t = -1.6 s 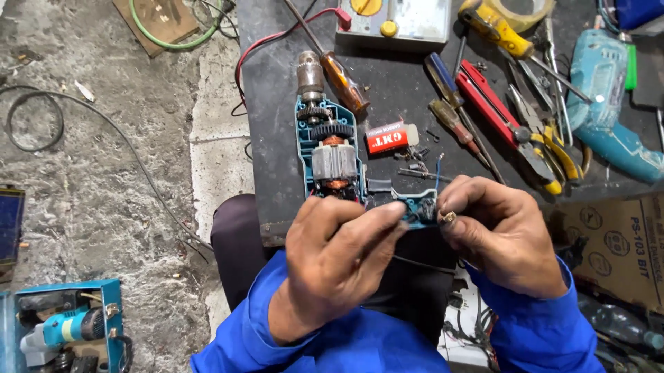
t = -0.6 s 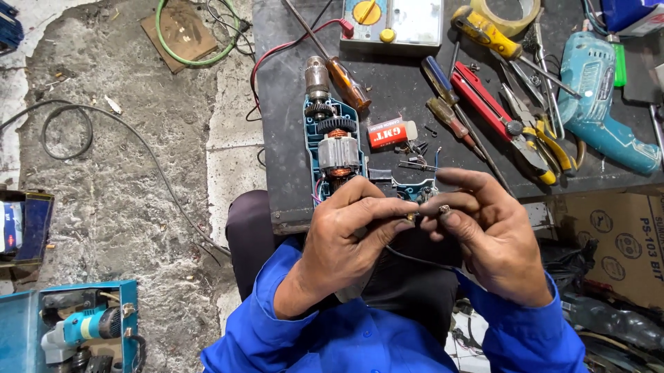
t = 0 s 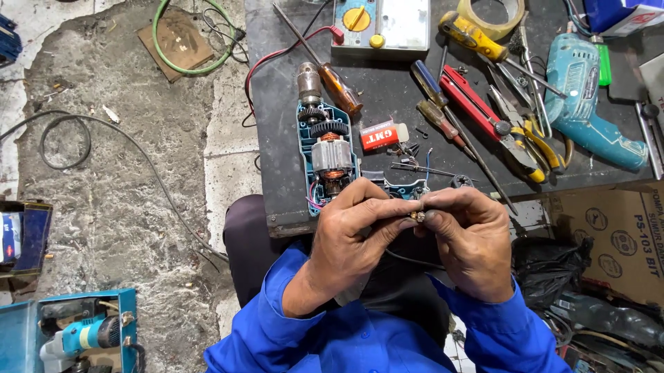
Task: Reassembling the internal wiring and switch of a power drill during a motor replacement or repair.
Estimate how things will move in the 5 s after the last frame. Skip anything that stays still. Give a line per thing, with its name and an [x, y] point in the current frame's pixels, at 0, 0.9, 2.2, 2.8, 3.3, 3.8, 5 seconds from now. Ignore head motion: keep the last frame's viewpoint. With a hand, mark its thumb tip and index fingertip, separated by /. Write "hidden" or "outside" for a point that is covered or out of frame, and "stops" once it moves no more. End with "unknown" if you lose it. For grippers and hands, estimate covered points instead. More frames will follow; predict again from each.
carbon brush with spring and brass cap: [421, 217] [421, 214] [421, 219] [425, 220] [435, 208] [466, 200] [460, 197]
carbon brush with spring and brass cap: [413, 216] [415, 216] [415, 219] [401, 220] [395, 218] [370, 173] [424, 143]
left hand: [410, 219]/[415, 200] [412, 216]/[417, 201] [414, 220]/[419, 205] [399, 229]/[401, 209] [393, 228]/[392, 206] [371, 179]/[370, 162] [424, 152]/[437, 135]
right hand: [427, 216]/[430, 205] [428, 212]/[429, 204] [430, 216]/[431, 206] [419, 224]/[419, 201] [431, 208]/[432, 204] [465, 200]/[463, 197] [459, 201]/[458, 188]

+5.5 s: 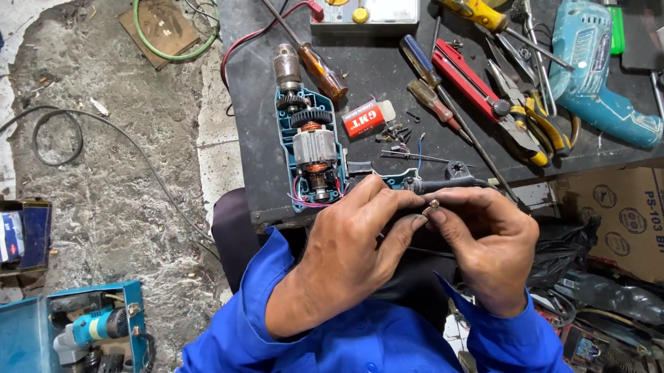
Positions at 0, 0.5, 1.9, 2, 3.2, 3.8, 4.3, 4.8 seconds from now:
carbon brush with spring and brass cap: [434, 205] [418, 218] [417, 227] [417, 228] [419, 229] [420, 231] [413, 232] [428, 213]
left hand: [420, 217]/[420, 199] [416, 225]/[412, 214] [413, 228]/[420, 227] [412, 228]/[417, 223] [410, 232]/[416, 218] [409, 232]/[416, 219] [406, 234]/[409, 221] [349, 227]/[368, 202]
right hand: [430, 209]/[437, 198] [423, 217]/[424, 218] [423, 229]/[424, 223] [426, 227]/[424, 225] [420, 240]/[428, 229] [419, 242]/[427, 229] [412, 245]/[421, 233] [427, 217]/[428, 202]

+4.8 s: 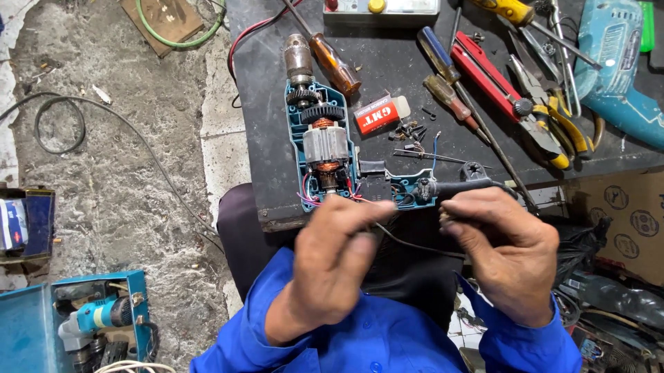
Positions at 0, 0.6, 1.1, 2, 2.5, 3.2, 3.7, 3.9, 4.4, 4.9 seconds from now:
carbon brush with spring and brass cap: [445, 218] [450, 207] [476, 196] [485, 192] [441, 204] hidden hidden hidden hidden hidden
left hand: [365, 233]/[386, 206] [279, 171]/[278, 147] [353, 152]/[367, 123] [322, 183]/[342, 168] [343, 177]/[339, 175] [340, 200]/[358, 175] [338, 204]/[356, 182] [346, 204]/[354, 184] [356, 208]/[367, 181] [362, 212]/[362, 188]
right hand: [444, 221]/[446, 206] [450, 209]/[452, 202] [476, 195]/[482, 187] [485, 193]/[492, 186] [448, 205]/[445, 202] [352, 204]/[351, 194] [358, 204]/[355, 202] [363, 203]/[362, 203] [370, 200]/[370, 211] [371, 201]/[368, 205]

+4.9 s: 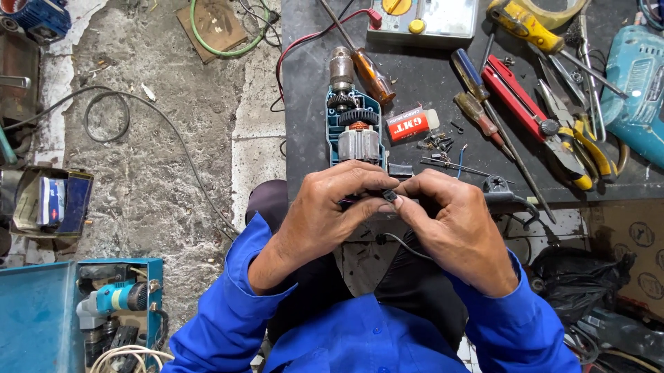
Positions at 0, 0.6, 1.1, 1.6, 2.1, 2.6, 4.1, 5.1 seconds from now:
left hand: [392, 205]/[394, 183] [387, 201]/[390, 181] [381, 198]/[390, 180] [385, 202]/[390, 181] stops
right hand: [399, 198]/[396, 202] [400, 201]/[400, 190] [409, 205]/[421, 187] [418, 199]/[422, 179] [404, 206]/[414, 195] [400, 215]/[404, 207] [402, 203]/[405, 187] [404, 201]/[406, 201]

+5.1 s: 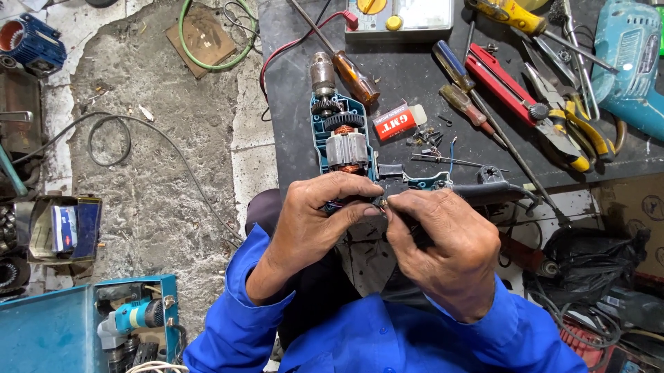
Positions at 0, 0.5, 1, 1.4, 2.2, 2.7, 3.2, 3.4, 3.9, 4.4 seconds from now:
small black brush holder with red wire: [378, 200] [375, 203] [375, 200] [378, 203] [378, 205] [379, 214] [370, 216] [369, 217] [365, 214] [368, 209]
left hand: [376, 208]/[377, 191] [377, 210]/[379, 195] [376, 207]/[375, 190] [376, 208]/[378, 193] [374, 206]/[380, 196] [370, 218]/[378, 212] [364, 221]/[371, 202] [364, 223]/[369, 206] [362, 224]/[357, 189] [363, 217]/[361, 211]
right hand: [391, 204]/[392, 204] [387, 206]/[388, 202] [396, 211]/[392, 203] [394, 208]/[393, 204] [391, 209]/[389, 207] [393, 223]/[385, 219] [389, 242]/[373, 229] [385, 246]/[369, 231] [368, 225]/[371, 203] [364, 219]/[373, 203]

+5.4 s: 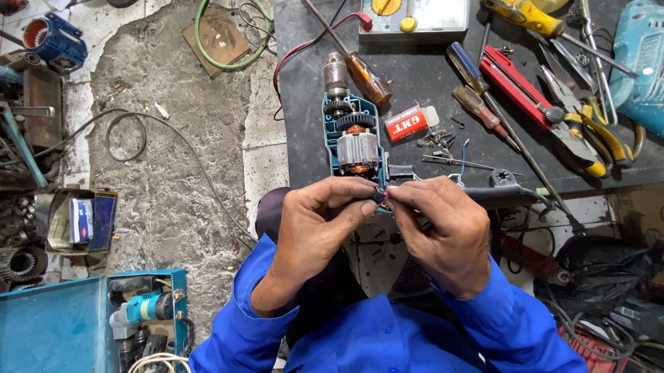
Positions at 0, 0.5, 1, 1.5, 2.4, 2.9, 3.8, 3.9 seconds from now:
right hand: [393, 193]/[390, 194] [394, 190]/[386, 192] [386, 190]/[386, 190] [376, 215]/[382, 209] [379, 217]/[379, 219] [380, 219]/[380, 219] stops

